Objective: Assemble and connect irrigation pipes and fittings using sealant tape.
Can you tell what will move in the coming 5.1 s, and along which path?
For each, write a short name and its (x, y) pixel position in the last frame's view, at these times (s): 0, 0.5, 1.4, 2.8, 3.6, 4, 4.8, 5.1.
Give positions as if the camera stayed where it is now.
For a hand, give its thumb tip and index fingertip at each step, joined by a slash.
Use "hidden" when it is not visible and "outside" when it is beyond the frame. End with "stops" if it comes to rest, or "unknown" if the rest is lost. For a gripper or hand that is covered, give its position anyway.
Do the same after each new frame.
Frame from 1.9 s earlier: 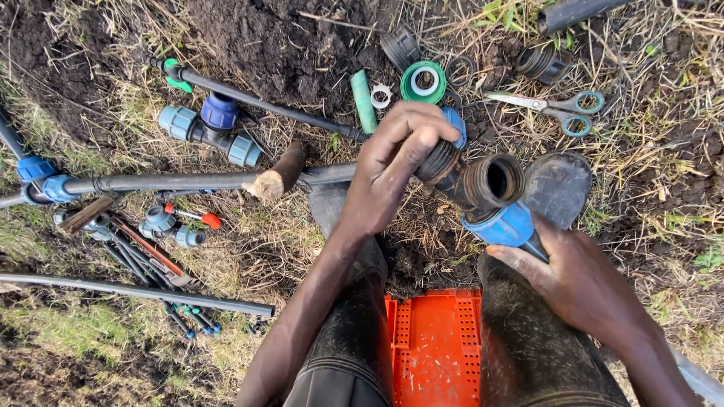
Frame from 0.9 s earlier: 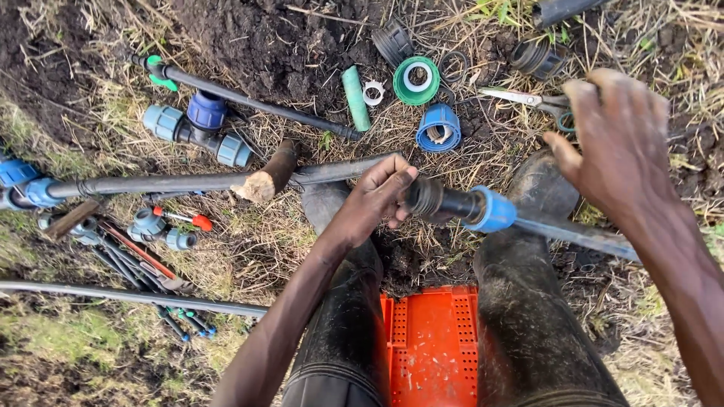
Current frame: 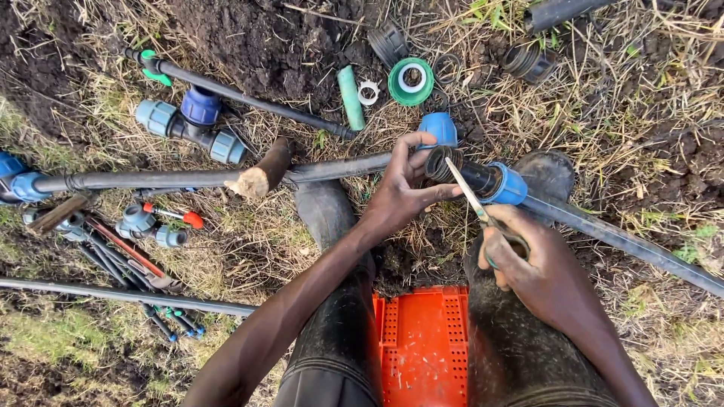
black tee fitting with blue collar and attached pipe: (477, 177) (467, 185) (463, 180) (481, 166) (519, 173) (514, 170) (516, 173) (508, 172)
scissors with teal handles: (484, 217) (466, 225) (460, 226) (482, 186) (541, 173) (524, 165) hidden hidden
left hand: (456, 191)/(435, 145) (459, 201)/(460, 161) (467, 197)/(462, 164) (503, 171)/(446, 149) (538, 176)/(514, 157) (537, 172)/(520, 147) (551, 177)/(512, 151) (526, 180)/(506, 145)
right hand: (488, 232)/(475, 213) (476, 234)/(471, 241) (472, 241)/(467, 247) (528, 220)/(531, 216) (559, 202)/(561, 213) (554, 184)/(562, 199) (526, 184)/(534, 195) (532, 150)/(537, 150)

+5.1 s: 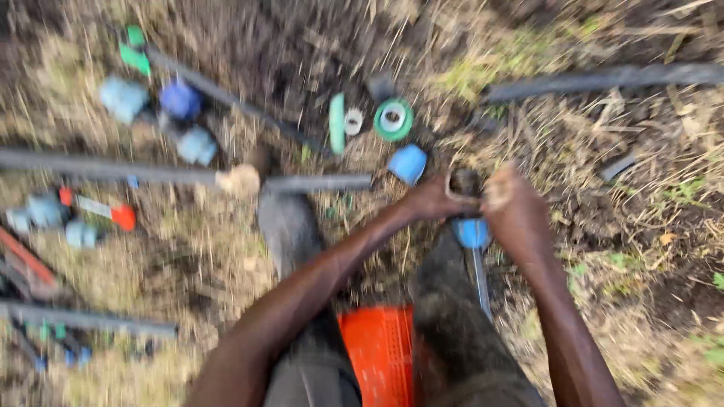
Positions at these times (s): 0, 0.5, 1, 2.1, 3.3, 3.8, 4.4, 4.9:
black tee fitting with blue collar and attached pipe: (466, 203) (469, 212) (473, 213) (460, 191) (457, 185) stops
blue compression nut: (407, 164) (407, 164) (407, 164) (376, 153) (368, 166) (370, 171) (405, 194) (396, 210)
white grip ring: hidden hidden hidden (384, 152) (376, 161) (375, 168) hidden hidden
left hand: (483, 210)/(463, 183) (480, 221)/(470, 194) (498, 208)/(480, 187) (384, 153)/(384, 137) (372, 155)/(383, 139) (363, 168)/(383, 142) (403, 199)/(417, 167) (397, 215)/(406, 187)
right hand: (489, 188)/(490, 189) (480, 226)/(492, 221) (480, 246)/(481, 214) (485, 218)/(496, 200) (482, 210)/(496, 195) (483, 214)/(501, 184) (421, 200)/(419, 175) (412, 215)/(407, 197)

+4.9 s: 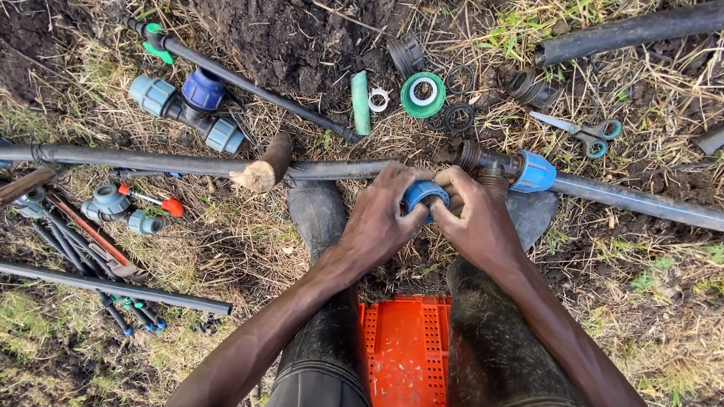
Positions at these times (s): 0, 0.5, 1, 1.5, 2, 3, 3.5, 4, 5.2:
blue compression nut: (425, 198) (420, 181) (420, 182) (410, 170) (416, 171) (376, 169) (377, 169) (389, 175) (373, 176)
white grip ring: hidden hidden hidden hidden hidden hidden hidden (406, 166) (396, 178)
long dark grey pipe: (192, 165) (192, 165) (196, 169) (199, 168) (204, 171) (141, 170) (142, 166) (172, 166) (191, 166)
left hand: (421, 207)/(432, 175) (412, 204)/(407, 152) (387, 193)/(395, 155) (393, 189)/(395, 154) (390, 191)/(393, 163) (330, 171)/(335, 171) (368, 203)/(367, 151) (400, 197)/(405, 154) (390, 197)/(395, 156)
right hand: (438, 206)/(433, 186) (443, 185)/(432, 165) (443, 178)/(426, 159) (431, 167)/(413, 146) (425, 160)/(408, 144) (403, 142)/(388, 154) (390, 166)/(391, 148) (402, 187)/(412, 155) (399, 189)/(407, 179)

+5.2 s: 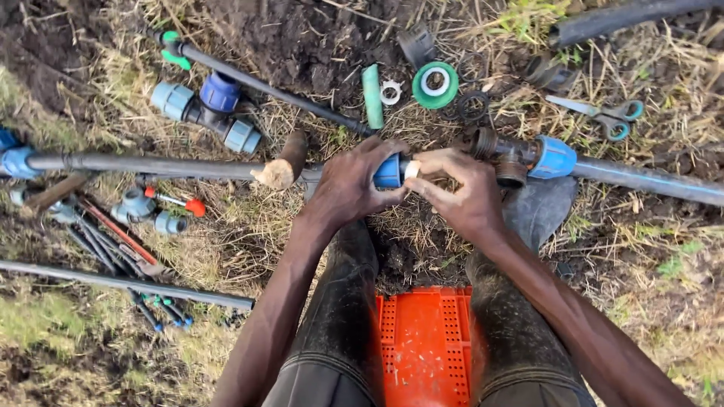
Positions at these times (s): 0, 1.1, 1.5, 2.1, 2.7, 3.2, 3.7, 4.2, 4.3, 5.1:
blue compression nut: (388, 171) (391, 166) (397, 162) (395, 164) (394, 166) (383, 164) (380, 166) (380, 166) (382, 164) (369, 174)
left hand: (406, 191)/(409, 149) (416, 179)/(408, 151) (420, 173)/(406, 151) (413, 176)/(411, 147) (407, 176)/(409, 148) (372, 187)/(376, 145) (372, 190)/(372, 150) (384, 193)/(375, 147) (396, 195)/(384, 142) (382, 197)/(382, 149)
right hand: (415, 182)/(423, 172) (422, 159)/(404, 168) (421, 150)/(405, 158) (418, 153)/(404, 152) (410, 162)/(420, 145) (402, 165)/(411, 145) (398, 172)/(405, 152) (398, 171)/(405, 148) (401, 173)/(403, 147) (399, 176)/(396, 153)

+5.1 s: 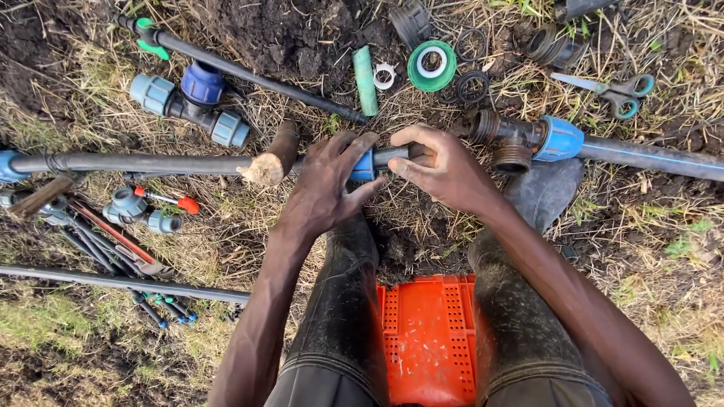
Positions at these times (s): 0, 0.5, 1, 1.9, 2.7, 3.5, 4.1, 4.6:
black tee fitting with blue collar and attached pipe: (521, 135) (521, 135) (521, 135) (521, 135) (521, 135) (521, 135) (476, 176) (434, 161)
blue compression nut: (362, 164) (356, 161) (357, 167) (375, 161) (391, 160) (420, 164) (392, 162) (374, 161)
long dark grey pipe: (209, 165) (211, 165) (212, 171) (213, 167) (247, 178) (303, 190) (246, 181) (209, 170)
left hand: (377, 188)/(376, 137) (363, 186)/(365, 134) (368, 187)/(369, 136) (364, 172)/(380, 132) (397, 171)/(406, 145) (430, 193)/(428, 145) (406, 191)/(398, 157) (383, 175)/(385, 150)
right hand: (394, 166)/(391, 141) (373, 168)/(378, 142) (379, 173)/(377, 147) (394, 184)/(387, 148) (488, 190)/(474, 161) (573, 207)/(568, 185) (555, 202)/(559, 169) (506, 182)/(519, 155)

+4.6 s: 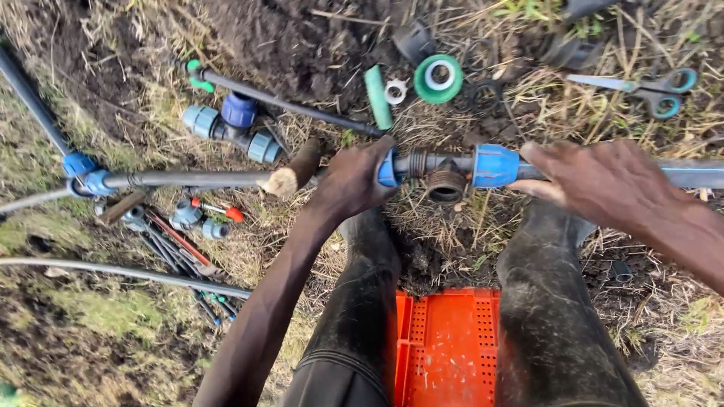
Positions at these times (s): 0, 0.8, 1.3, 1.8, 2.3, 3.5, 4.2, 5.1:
black tee fitting with blue collar and attached pipe: (452, 167) (448, 172) (439, 170) (435, 171) (440, 170) (441, 169) (441, 160) (435, 160)
blue compression nut: (388, 168) (386, 175) (388, 171) (389, 174) (387, 175) (403, 170) (379, 177) (379, 177)
long dark grey pipe: (238, 180) (220, 181) (234, 180) (224, 180) (225, 182) (223, 177) (207, 174) (207, 174)
left hand: (397, 182)/(397, 158) (376, 182)/(389, 155) (398, 197)/(389, 141) (388, 176)/(391, 145) (396, 211)/(402, 160) (417, 208)/(423, 154) (460, 152)/(436, 126) (453, 134)/(430, 119)
right hand: (529, 187)/(544, 158) (522, 191)/(531, 155) (495, 195)/(510, 148) (457, 206)/(486, 144) (505, 181)/(482, 139) (505, 186)/(478, 143) (516, 144)/(539, 169) (457, 191)/(467, 128)

